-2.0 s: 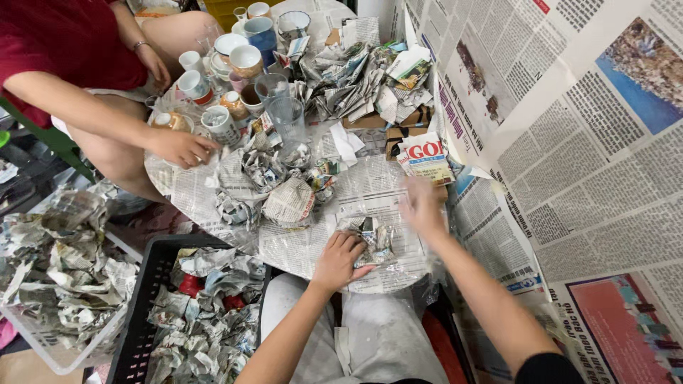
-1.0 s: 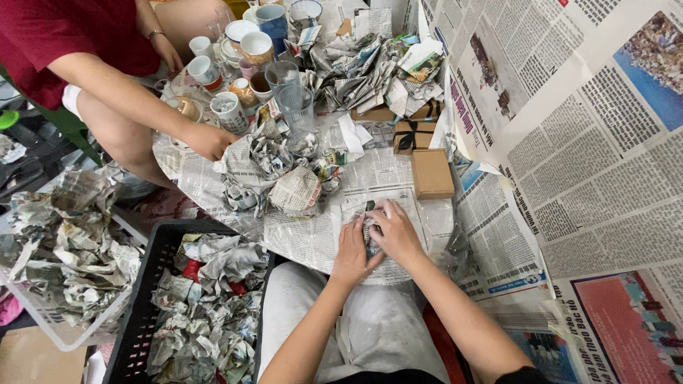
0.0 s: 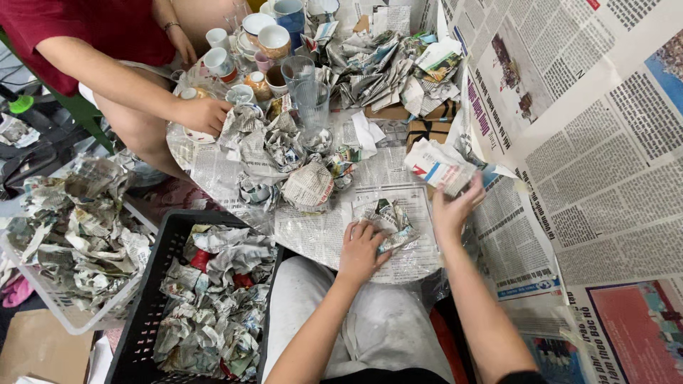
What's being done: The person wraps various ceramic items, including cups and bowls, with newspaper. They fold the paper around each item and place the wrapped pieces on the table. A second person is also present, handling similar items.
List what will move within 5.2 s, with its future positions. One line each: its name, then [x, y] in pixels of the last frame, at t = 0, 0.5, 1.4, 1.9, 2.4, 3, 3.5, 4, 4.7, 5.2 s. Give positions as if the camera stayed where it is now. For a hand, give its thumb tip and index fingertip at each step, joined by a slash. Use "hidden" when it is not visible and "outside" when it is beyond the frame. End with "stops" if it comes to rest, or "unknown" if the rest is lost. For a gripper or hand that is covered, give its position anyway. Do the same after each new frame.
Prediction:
small bowl wrapped in newspaper: [386, 224] [383, 228] [379, 223] [367, 222] [379, 224] [383, 233] [394, 227] [393, 226] stops
crumpled newspaper scrap: hidden hidden [226, 324] [229, 310] [311, 237] [379, 224] [390, 221] stops
left hand: [391, 254]/[386, 233] [393, 246]/[375, 214] [255, 338]/[235, 308] [250, 312]/[240, 302] [301, 249]/[285, 235] [373, 225]/[369, 210] [373, 220]/[372, 221] [384, 224]/[382, 217] [383, 230]/[382, 215] [369, 228]/[369, 215]
right hand: [437, 190]/[469, 177] [387, 230]/[385, 218] [392, 221]/[381, 211] [403, 218]/[402, 208] [403, 233]/[405, 216] [388, 234]/[384, 223] [390, 245]/[402, 203] [388, 245]/[397, 204] [392, 208]/[392, 203] [390, 224]/[393, 195]

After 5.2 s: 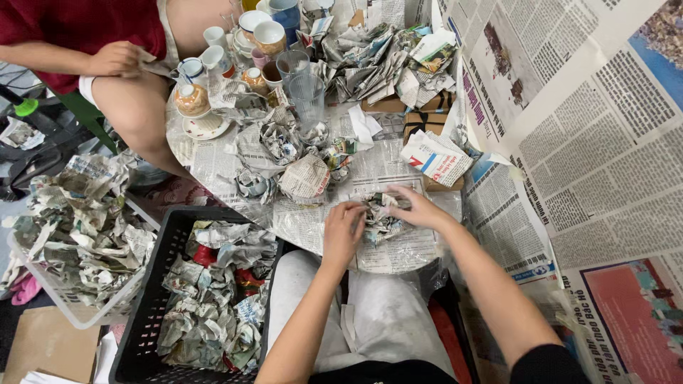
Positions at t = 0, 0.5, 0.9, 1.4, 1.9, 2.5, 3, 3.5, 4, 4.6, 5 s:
small bowl wrapped in newspaper: [381, 217] [375, 219] [385, 142] [351, 134] stops
newspaper sheet with red masthead: [437, 158] [437, 158] [437, 158] [437, 158] [437, 158] [437, 158] [437, 158] [437, 158] [434, 154] [493, 178] [415, 214]
tall clear glass: [306, 100] [306, 100] [306, 100] [306, 100] [306, 100] [359, 96] [395, 186] stops
left hand: [364, 220]/[363, 208] [349, 227]/[344, 210] [352, 212]/[348, 198] [345, 191]/[345, 172] [313, 113]/[316, 110] [351, 128]/[359, 119] [393, 210]/[396, 199] [397, 214]/[398, 203] [400, 218]/[404, 201] [423, 230]/[416, 194] [364, 226]/[373, 216]
right hand: [386, 217]/[388, 188] [375, 246]/[390, 200] [375, 166]/[410, 136] [354, 143]/[371, 123] [396, 144]/[388, 142] [362, 151]/[402, 108] [387, 209]/[392, 187] [411, 219]/[424, 192] [432, 177]/[454, 165] [463, 212]/[474, 214] [398, 234]/[414, 211]

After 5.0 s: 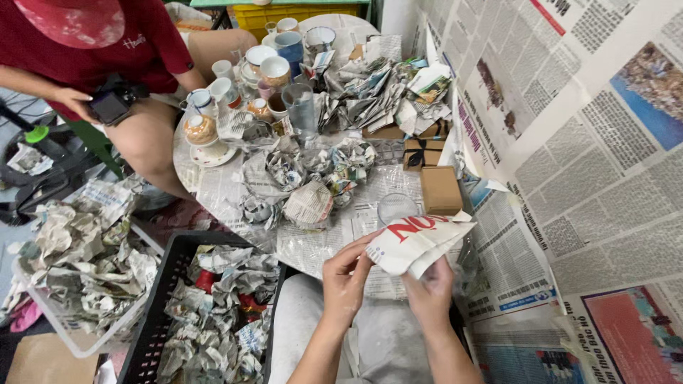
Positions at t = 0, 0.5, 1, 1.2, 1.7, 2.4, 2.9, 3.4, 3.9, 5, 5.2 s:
newspaper sheet with red masthead: [416, 241] [329, 223] [297, 280] [297, 288] [334, 259] [317, 233] [328, 226] [345, 233] [367, 250] [363, 232] [368, 233]
newspaper sheet with blue panel: hidden [390, 226] [416, 237] [424, 228] [547, 241] [566, 252] [487, 225] [456, 266] [433, 264] [408, 253] [402, 249]
left hand: [368, 252]/[376, 243] [291, 262]/[299, 252] [242, 267]/[257, 250] [253, 267]/[260, 256] [310, 264]/[303, 254] [300, 253]/[297, 241] [319, 239]/[320, 232] [330, 224]/[329, 219] [348, 209]/[343, 205] [333, 212]/[357, 214] [372, 248]/[366, 219]
right hand: [400, 261]/[416, 238] [431, 249]/[421, 235] [493, 220]/[482, 203] [514, 225]/[501, 209] [580, 283]/[578, 241] [564, 284]/[569, 274] [520, 261]/[509, 226] [515, 254]/[492, 255] [445, 205]/[428, 203] [409, 247]/[418, 215] [404, 265]/[414, 211]

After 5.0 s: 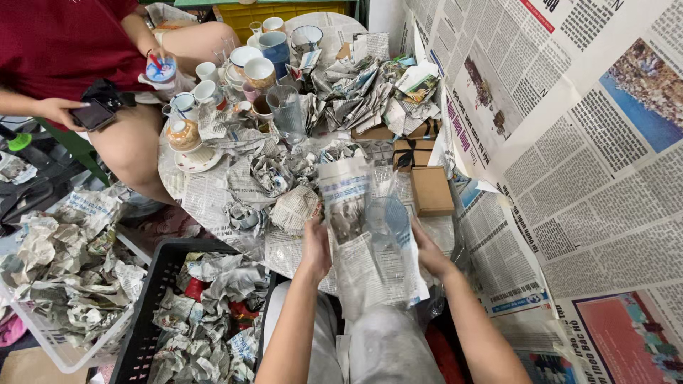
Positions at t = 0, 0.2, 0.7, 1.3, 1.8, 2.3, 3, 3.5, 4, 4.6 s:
newspaper sheet with red masthead: [352, 235] [357, 236] [377, 241] [376, 236] [398, 248] [389, 251] [401, 234] [398, 237] [395, 234] [385, 238]
newspaper sheet with blue panel: [399, 254] [393, 250] [399, 243] [403, 242] [424, 248] [414, 251] [419, 213] [414, 216] [408, 215] hidden
left hand: [321, 215]/[346, 215] [361, 250]/[355, 220] [372, 254]/[372, 207] [378, 255]/[367, 202] [380, 248]/[369, 197] [386, 247]/[364, 199] [384, 250]/[376, 200] [388, 251]/[344, 186] [374, 242]/[340, 185] [369, 240]/[348, 200]
right hand: [399, 247]/[408, 214] [396, 265]/[405, 210] [387, 264]/[391, 213] [405, 254]/[409, 223] [392, 225]/[392, 209] [385, 266]/[391, 249] [385, 225]/[401, 195] [401, 198]/[379, 198] [401, 199]/[384, 199] [376, 230]/[369, 217]

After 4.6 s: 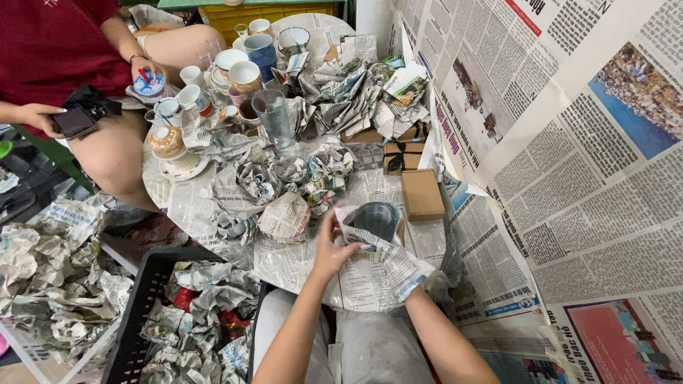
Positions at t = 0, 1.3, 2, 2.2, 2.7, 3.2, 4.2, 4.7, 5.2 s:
newspaper sheet with red masthead: [379, 243] [373, 243] [371, 242] [372, 240] [370, 234] [370, 237] [372, 237] [372, 245] [318, 272]
tall clear glass: [375, 227] [377, 232] [379, 230] [380, 230] [378, 227] [377, 232] [379, 234] [378, 239] [323, 268]
left hand: [363, 246]/[341, 206] [359, 259]/[354, 231] [347, 247]/[348, 235] [345, 238]/[350, 233] [355, 225]/[342, 213] [347, 226]/[355, 214] [367, 211]/[379, 212] [352, 244]/[349, 212] [336, 301]/[300, 261]
right hand: [370, 236]/[363, 222] [360, 276]/[371, 252] [371, 282]/[371, 254] [374, 276]/[378, 256] [370, 250]/[379, 204] [363, 246]/[388, 213] [367, 259]/[375, 199] [369, 254]/[382, 200] [306, 291]/[325, 234]

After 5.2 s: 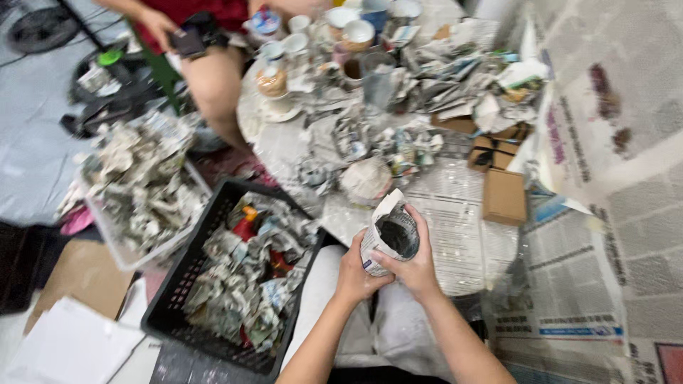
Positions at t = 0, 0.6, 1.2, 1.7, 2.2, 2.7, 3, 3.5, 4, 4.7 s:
newspaper sheet with red masthead: [386, 241] [250, 270] [237, 300] [258, 280] [278, 263] [412, 228] [426, 233] [426, 226] [426, 229] [434, 232]
tall clear glass: [392, 239] [250, 270] [237, 300] [257, 278] [277, 261] [413, 229] [427, 233] [428, 229] [427, 231] [434, 232]
crumpled newspaper wad: hidden [294, 234] [290, 228] [283, 232] [319, 247] [479, 228] [441, 218] [444, 216] [438, 222] [436, 226]
left hand: [394, 274]/[368, 227] [282, 289]/[239, 274] [270, 315]/[227, 306] [283, 292]/[244, 287] [299, 278]/[263, 260] [424, 254]/[397, 213] [442, 254]/[417, 214] stops
right hand: [375, 255]/[404, 207] [298, 244]/[298, 236] [289, 252]/[295, 238] [289, 240]/[298, 220] [337, 240]/[332, 240] [494, 237]/[503, 232] [449, 227]/[453, 203] [447, 231]/[449, 212] [444, 230]/[443, 225] [439, 209]/[432, 208]

